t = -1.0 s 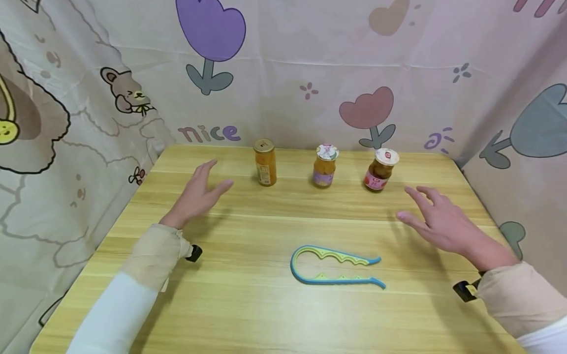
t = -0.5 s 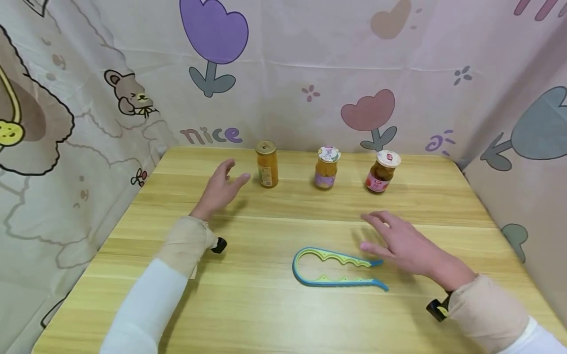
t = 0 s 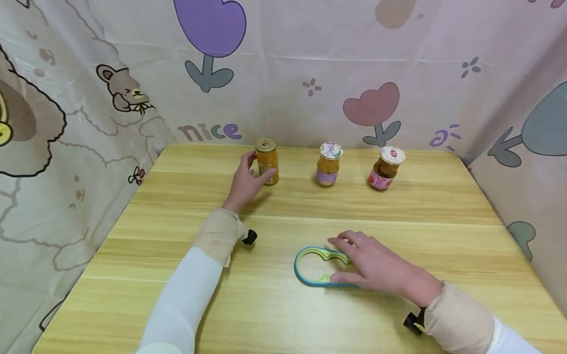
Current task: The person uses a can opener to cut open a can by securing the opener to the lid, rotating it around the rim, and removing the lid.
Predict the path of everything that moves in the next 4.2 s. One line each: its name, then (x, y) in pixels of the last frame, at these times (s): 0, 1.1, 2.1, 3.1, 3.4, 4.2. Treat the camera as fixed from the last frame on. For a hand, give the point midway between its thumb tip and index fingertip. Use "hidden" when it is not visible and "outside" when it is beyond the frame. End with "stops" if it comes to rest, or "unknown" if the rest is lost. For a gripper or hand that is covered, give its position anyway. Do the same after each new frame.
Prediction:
blue and yellow jar opener: (335, 268) (335, 267) (352, 265) (353, 247) (350, 238) (319, 214)
tall jar of orange jam: (268, 165) (267, 164) (264, 178) (270, 197) (275, 209) (287, 233)
gold lid with white underside: (266, 144) (265, 144) (262, 157) (267, 177) (272, 188) (287, 209)
left hand: (258, 159) (267, 150) (265, 163) (272, 184) (278, 196) (290, 219)
right hand: (327, 262) (317, 268) (322, 263) (315, 243) (312, 238) (281, 217)

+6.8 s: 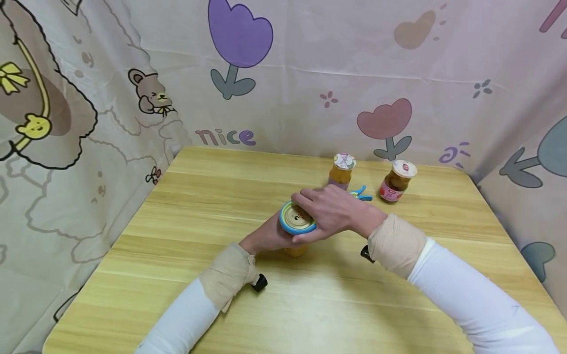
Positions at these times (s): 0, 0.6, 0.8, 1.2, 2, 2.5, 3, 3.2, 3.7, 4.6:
blue and yellow jar opener: (326, 207) (326, 204) (327, 203) (343, 209) (349, 265) (329, 277) stops
gold lid with white underside: (298, 217) (298, 217) (299, 215) (312, 217) (320, 267) (308, 271) (297, 275) (298, 274) (295, 278) (294, 282)
left hand: (302, 225) (301, 226) (302, 225) (305, 233) stops
right hand: (290, 224) (291, 223) (292, 222) (304, 225) (311, 277) (299, 289) (296, 279) (293, 276) (291, 281) (296, 278)

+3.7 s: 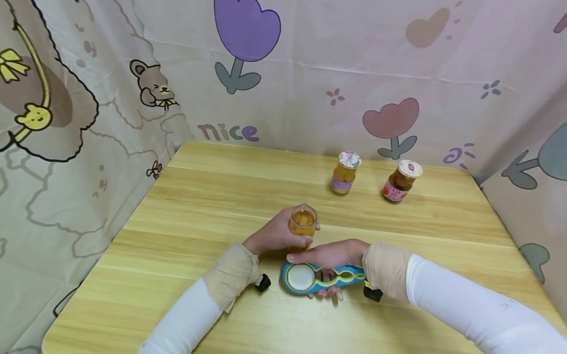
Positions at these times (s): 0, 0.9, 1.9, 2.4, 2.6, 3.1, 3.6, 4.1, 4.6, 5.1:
blue and yellow jar opener: (327, 277) (330, 275) (356, 262) (367, 255) (371, 256) (384, 249) (399, 237) (421, 232) stops
tall jar of orange jam: (302, 230) (302, 231) (300, 226) (301, 224) (300, 220) (299, 215) stops
left hand: (309, 234) (309, 234) (309, 225) (310, 219) (309, 215) (305, 204) (327, 195) (366, 197) (342, 176) (346, 165)
right hand: (296, 280) (301, 277) (320, 253) (337, 241) (344, 240) (359, 231) (378, 214) (399, 207) (400, 201) (399, 202)

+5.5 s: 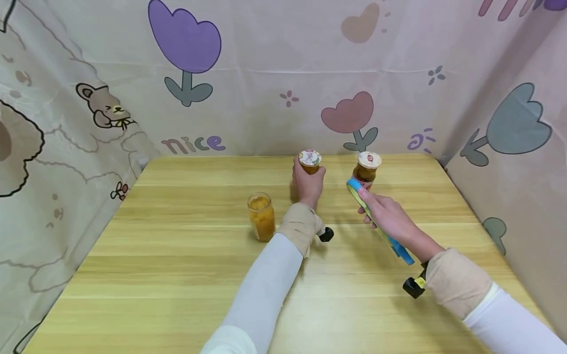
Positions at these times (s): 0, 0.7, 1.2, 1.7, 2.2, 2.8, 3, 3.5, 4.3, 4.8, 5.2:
blue and yellow jar opener: (379, 221) (373, 219) (355, 208) (352, 206) (345, 203) (340, 203) stops
jam jar with purple label: (308, 174) (310, 187) (308, 198) (307, 205) (310, 213) (309, 217) stops
white floral patterned lid: (309, 157) (311, 170) (310, 180) (309, 187) (314, 196) stops
left hand: (307, 159) (310, 172) (312, 184) (312, 195) (314, 204) stops
right hand: (356, 198) (348, 203) (334, 199) (325, 198) (315, 200) (311, 203) (309, 204) (309, 205) (309, 204) (309, 203) (318, 201)

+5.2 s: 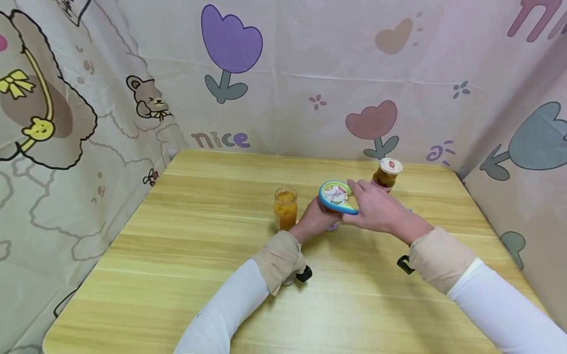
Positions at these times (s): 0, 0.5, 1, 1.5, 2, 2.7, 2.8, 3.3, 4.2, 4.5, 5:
right hand: (342, 199) (356, 205) (353, 207) (353, 209) (356, 207) stops

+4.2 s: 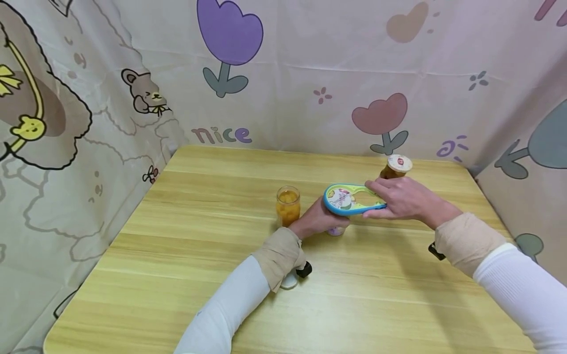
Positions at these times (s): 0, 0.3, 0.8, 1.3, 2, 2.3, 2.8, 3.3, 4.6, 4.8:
blue and yellow jar opener: (371, 198) (372, 200) (374, 201) (378, 199) (392, 212) (400, 222) (403, 248) (382, 273) (363, 280) (364, 281)
white floral patterned lid: (340, 199) (341, 201) (342, 202) (345, 198) (358, 206) (365, 216) (367, 235) (350, 265) (331, 271) (331, 272)
right hand: (362, 202) (363, 204) (364, 205) (368, 204) (381, 213) (389, 226) (391, 250) (380, 278) (360, 283) (361, 295)

